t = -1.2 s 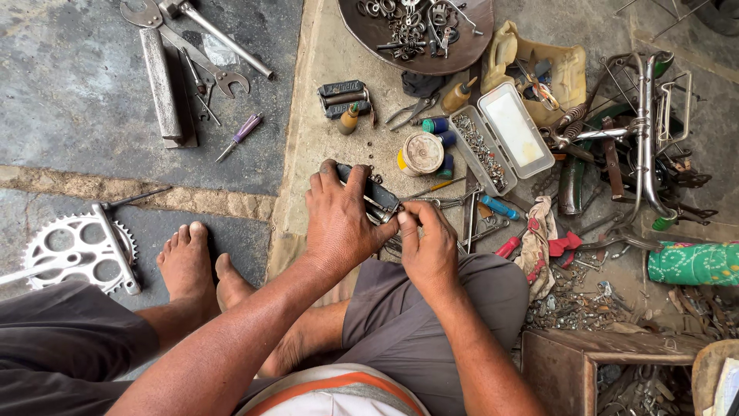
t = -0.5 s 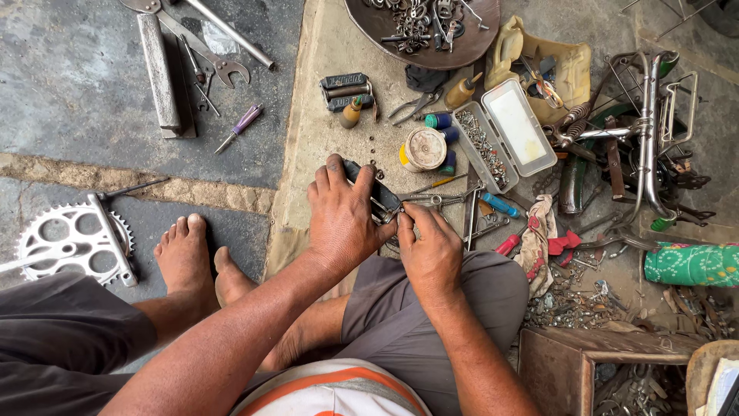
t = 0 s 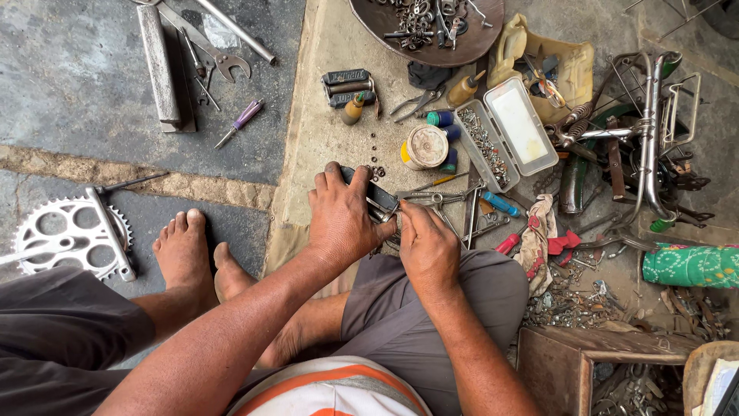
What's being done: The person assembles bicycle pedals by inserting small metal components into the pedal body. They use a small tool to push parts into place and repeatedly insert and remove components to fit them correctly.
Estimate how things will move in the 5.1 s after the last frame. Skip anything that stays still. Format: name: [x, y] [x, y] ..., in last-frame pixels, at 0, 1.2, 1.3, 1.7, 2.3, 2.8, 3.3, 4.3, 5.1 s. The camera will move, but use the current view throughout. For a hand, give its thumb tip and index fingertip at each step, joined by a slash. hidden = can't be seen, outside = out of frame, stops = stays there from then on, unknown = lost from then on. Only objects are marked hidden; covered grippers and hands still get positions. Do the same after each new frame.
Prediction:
black bicycle pedal: [373, 194] [366, 198] [367, 199] [363, 204] [354, 173] [350, 173] [351, 175] stops
small metal nut: hidden hidden [393, 204] [376, 196] [386, 190] [381, 185] [385, 189] [378, 189] [379, 191]
left hand: [394, 227]/[362, 172] [390, 222]/[357, 180] [390, 218]/[362, 180] [378, 211]/[383, 190] [375, 203]/[353, 140] [373, 200]/[344, 139] [374, 201]/[344, 142] [374, 202]/[340, 153] [375, 203]/[339, 159]
right hand: [402, 213]/[405, 202] [396, 205]/[396, 204] [401, 202]/[400, 195] [383, 192]/[382, 185] [387, 197]/[385, 186] [392, 192]/[388, 181] [392, 195]/[392, 184] [382, 194]/[386, 185] [384, 192]/[385, 186]

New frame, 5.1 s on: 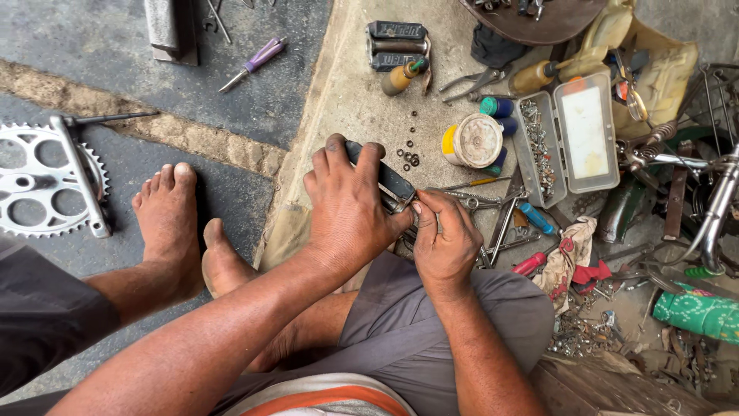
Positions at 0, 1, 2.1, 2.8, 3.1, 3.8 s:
black bicycle pedal: [383, 180] [367, 187] [371, 179] [370, 190] [370, 181] [329, 174]
small metal nut: [415, 198] hidden [400, 190] hidden hidden hidden
left hand: [408, 214]/[375, 151] [388, 216]/[360, 166] [393, 205]/[363, 154] [390, 218]/[363, 168] [390, 210]/[364, 152] [348, 197]/[320, 148]
right hand: [420, 201]/[424, 193] [401, 196]/[402, 204] [405, 198]/[408, 188] [401, 195]/[403, 188] [404, 194]/[412, 188] [400, 216]/[398, 210]

